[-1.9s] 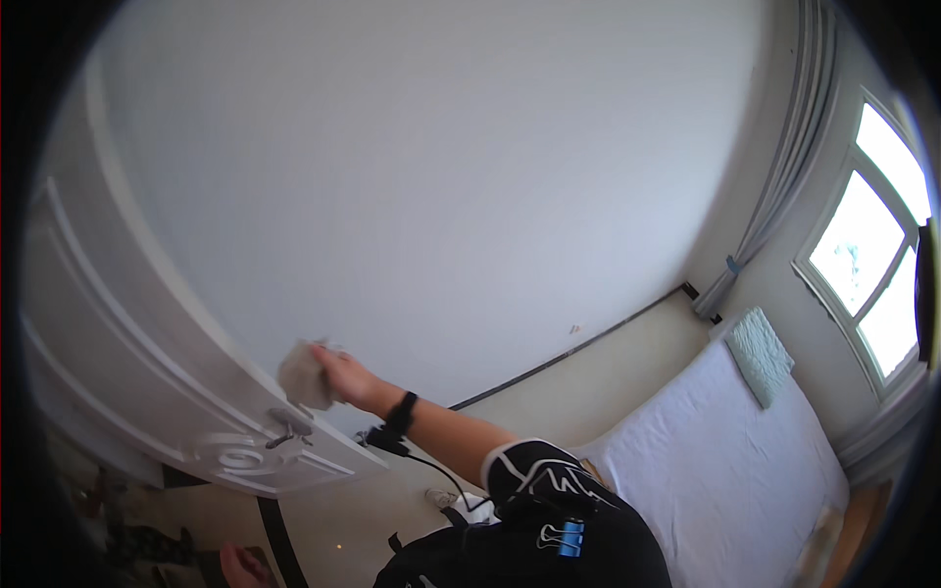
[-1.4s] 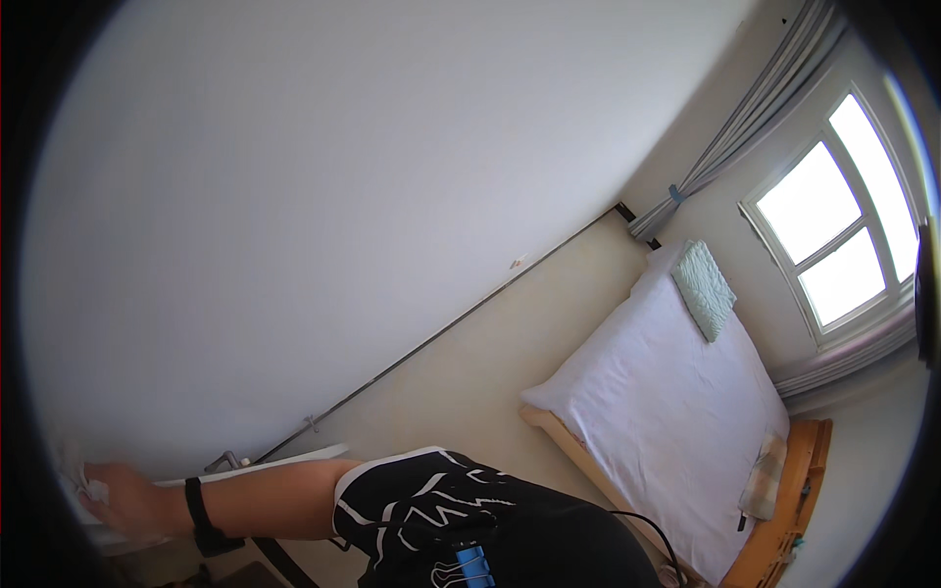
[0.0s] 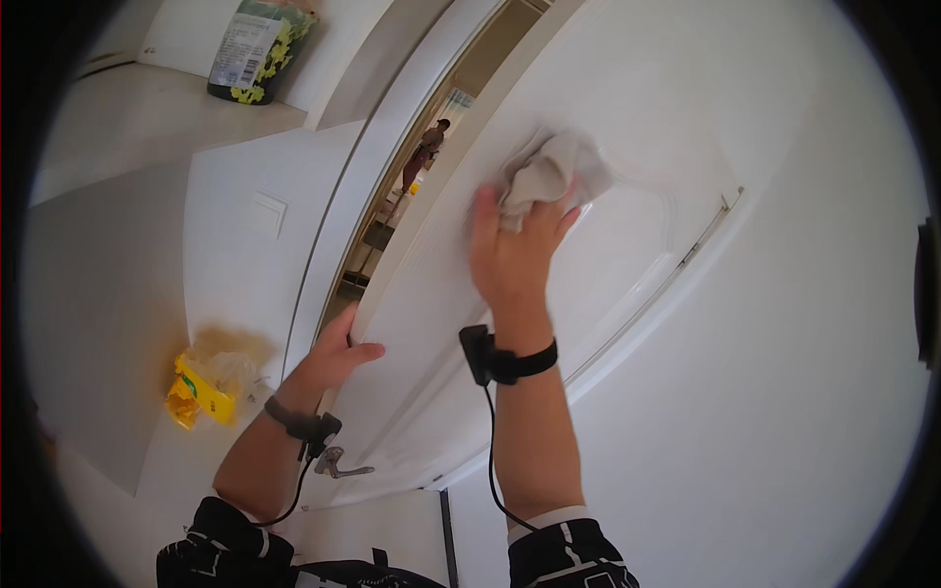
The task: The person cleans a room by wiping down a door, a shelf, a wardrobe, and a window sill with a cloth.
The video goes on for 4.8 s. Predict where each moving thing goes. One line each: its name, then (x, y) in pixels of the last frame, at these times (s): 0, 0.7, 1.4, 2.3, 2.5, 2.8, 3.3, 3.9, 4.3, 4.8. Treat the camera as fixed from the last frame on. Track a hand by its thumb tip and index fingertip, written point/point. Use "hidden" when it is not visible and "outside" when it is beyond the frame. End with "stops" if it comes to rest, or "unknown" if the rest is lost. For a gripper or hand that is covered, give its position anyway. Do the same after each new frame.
light grey cloth: (551, 173) (668, 97) (596, 97) (530, 190) (539, 185) (444, 451) (590, 289) (653, 225) (538, 385) (518, 347)
white panelled door: (537, 279) (537, 256) (536, 279) (576, 309) (571, 319) (610, 291) (514, 326) (512, 296) (503, 280) (482, 299)
left hand: (383, 351)/(384, 310) (391, 344)/(385, 311) (393, 349)/(383, 321) (431, 416)/(412, 379) (435, 434)/(412, 397) (445, 473)/(433, 423) (418, 440)/(395, 403) (384, 391)/(359, 337) (356, 367)/(344, 325) (329, 368)/(299, 319)
right hand: (489, 187)/(531, 153) (625, 88)/(635, 104) (523, 83)/(590, 73) (511, 271)/(524, 196) (517, 270)/(521, 211) (451, 463)/(440, 454) (561, 336)/(593, 293) (626, 248)/(642, 229) (521, 384)/(535, 372) (493, 369)/(522, 332)

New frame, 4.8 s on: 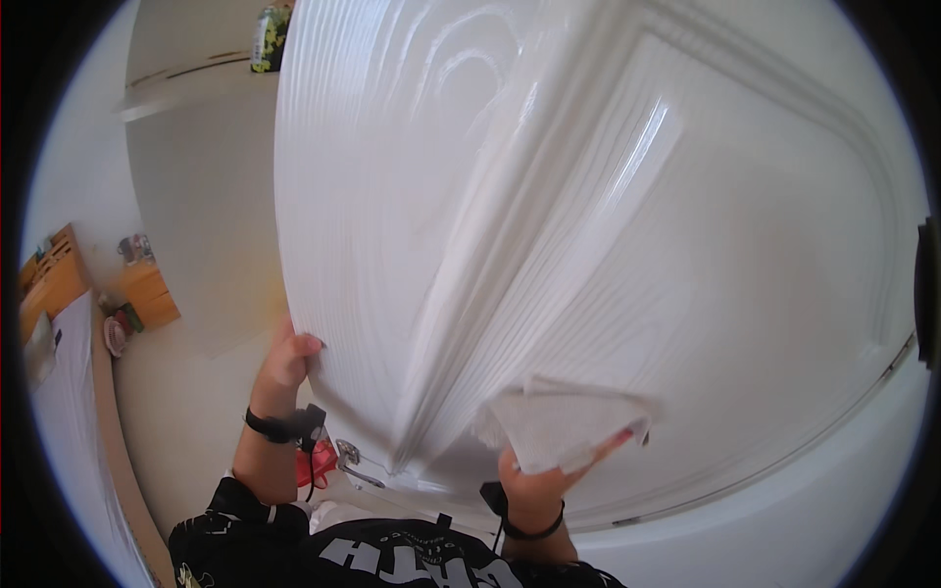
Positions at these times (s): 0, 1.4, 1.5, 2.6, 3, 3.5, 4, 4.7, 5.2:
light grey cloth: (565, 422) (344, 373) (375, 376) (684, 508) (693, 479) (444, 367) (159, 451) (85, 378) (120, 275)
white panelled door: (573, 338) (394, 477) (394, 477) (540, 416) (550, 395) (429, 425) hidden hidden (194, 430)
right hand: (513, 438)/(580, 402) (347, 392)/(343, 373) (370, 398)/(368, 388) (656, 511)/(688, 506) (664, 483)/(693, 471) (428, 385)/(446, 343) (147, 421)/(141, 430) (81, 360)/(79, 363) (117, 269)/(125, 253)

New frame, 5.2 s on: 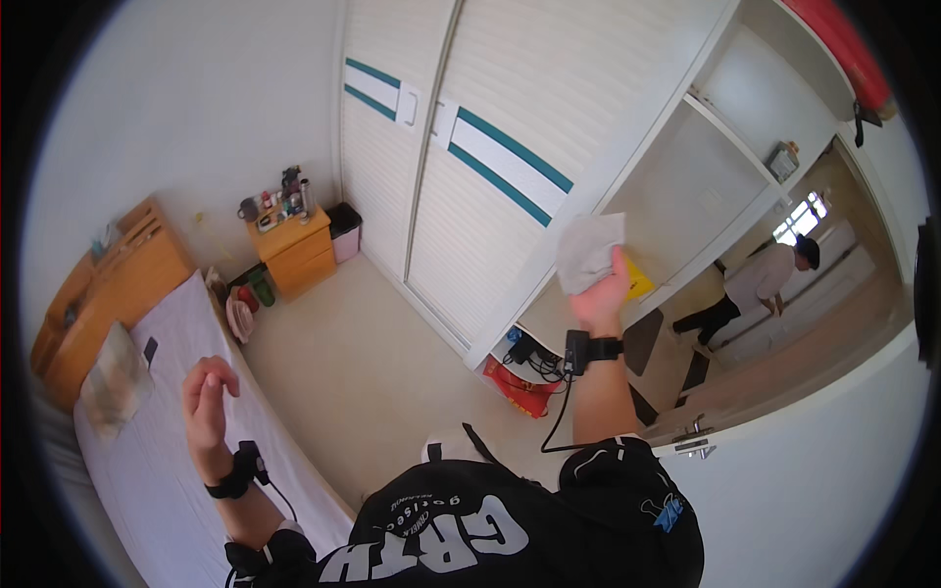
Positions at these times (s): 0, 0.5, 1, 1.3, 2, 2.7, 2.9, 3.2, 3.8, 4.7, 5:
light grey cloth: (591, 250) (669, 133) (562, 202) (566, 213) (745, 146) (798, 184) (769, 152) (726, 114) (800, 194) (809, 210) (775, 173)
left hand: (214, 372)/(229, 385) (370, 202)/(369, 221) (493, 176)/(506, 170) (583, 167)/(603, 147) (700, 127)/(719, 118) (707, 123)/(717, 110) (697, 113)/(711, 102) (693, 129)/(710, 112) (705, 126)/(704, 115) (701, 132)/(713, 116) (703, 129)/(712, 116)
right hand: (617, 246)/(597, 225) (640, 141)/(654, 124) (555, 215)/(559, 214) (553, 230)/(558, 219) (738, 156)/(756, 145) (804, 195)/(795, 192) (743, 124)/(747, 135) (727, 126)/(733, 132) (805, 204)/(800, 197) (816, 219)/(806, 217) (785, 179)/(779, 183)

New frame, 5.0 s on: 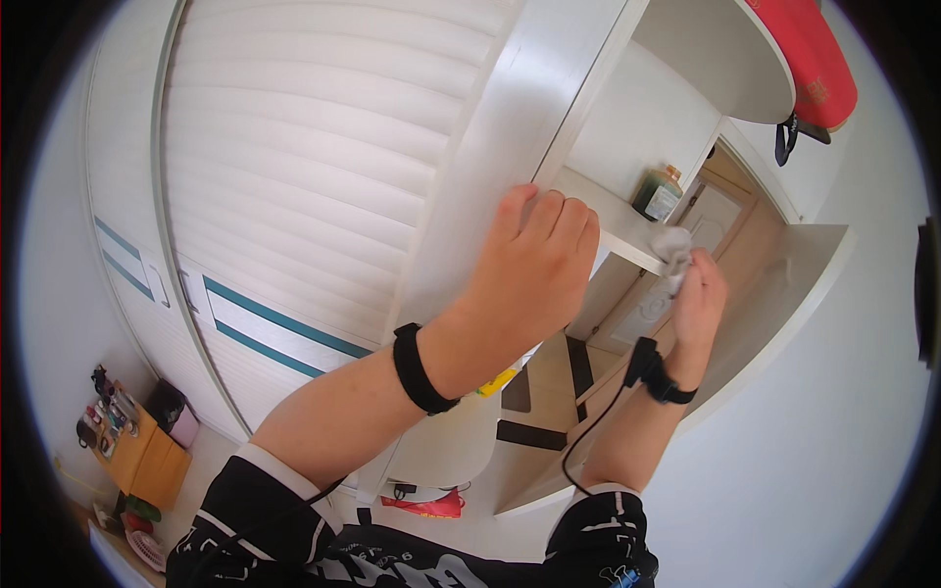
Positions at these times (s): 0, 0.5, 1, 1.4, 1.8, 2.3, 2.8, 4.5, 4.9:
light grey cloth: (672, 253) (687, 253) (691, 254) (706, 272) (347, 284) (263, 278) (377, 345) (375, 244) (360, 352)
left hand: (567, 250)/(583, 224) (579, 264)/(587, 238) (530, 303)/(553, 280) (247, 239)/(249, 212) (193, 239)/(193, 204) (187, 256)/(189, 224) (262, 286)/(243, 229) (184, 270)/(188, 236) (228, 293)/(236, 261)
right hand: (691, 261)/(679, 265) (696, 249)/(690, 252) (699, 248)/(684, 248) (718, 289)/(718, 278) (347, 291)/(366, 277) (247, 286)/(263, 276) (359, 345)/(395, 325) (348, 252)/(365, 239) (348, 360)/(352, 351)

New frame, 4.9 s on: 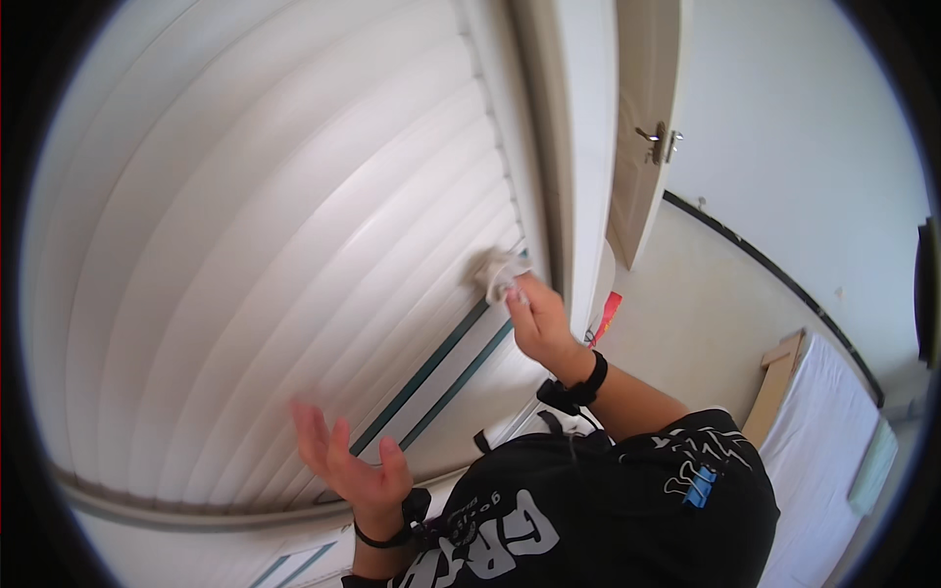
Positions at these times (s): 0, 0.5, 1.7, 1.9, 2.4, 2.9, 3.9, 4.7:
light grey cloth: (503, 273) (691, 194) (502, 232) (510, 169) (596, 277) (847, 340) (874, 281) (862, 248)
left hand: (376, 441)/(335, 415) (538, 175)/(489, 154) (547, 171)/(511, 143) (532, 175)/(461, 168) (500, 153)/(483, 180) (437, 178)/(417, 196) (873, 279)/(871, 272) (864, 242)/(863, 246)
right hand: (508, 292)/(495, 284) (718, 190)/(687, 172) (517, 232)/(500, 246) (531, 179)/(490, 184) (605, 278)/(590, 282) (861, 335)/(850, 326) (876, 281)/(868, 269) (861, 244)/(861, 248)

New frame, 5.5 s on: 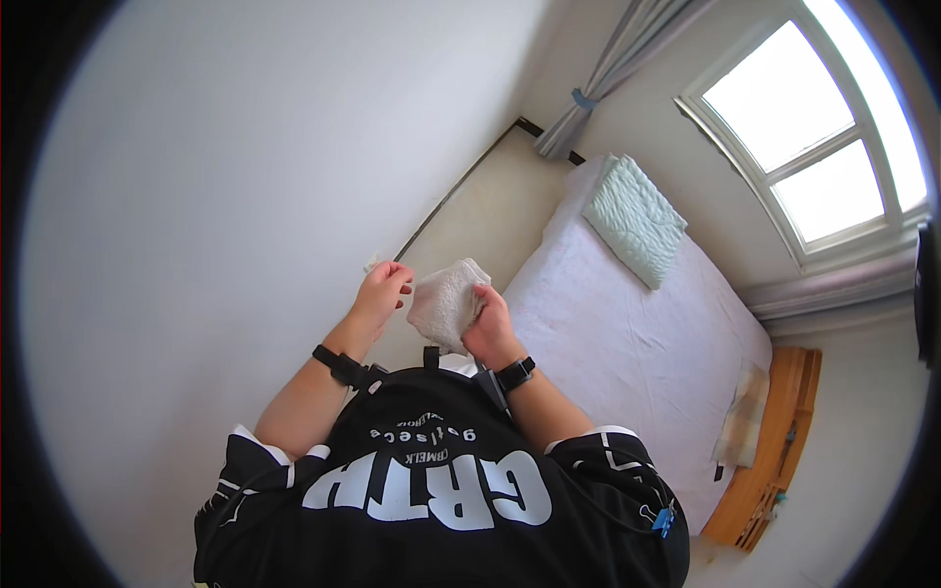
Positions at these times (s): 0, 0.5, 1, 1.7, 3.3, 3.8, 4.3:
light grey cloth: (447, 301) (543, 253) (574, 195) (600, 109) (686, 142) (670, 108) (727, 175)
left hand: (411, 271)/(415, 276) (544, 235)/(554, 220) (581, 179)/(580, 175) (602, 103)/(601, 102) (692, 2)/(691, 6) (677, 52)/(678, 49) (699, 62)/(699, 63)
right hand: (475, 287)/(453, 278) (562, 249)/(543, 237) (590, 186)/(578, 182) (606, 106)/(595, 106) (693, 135)/(682, 136) (672, 111)/(672, 113) (727, 177)/(726, 180)

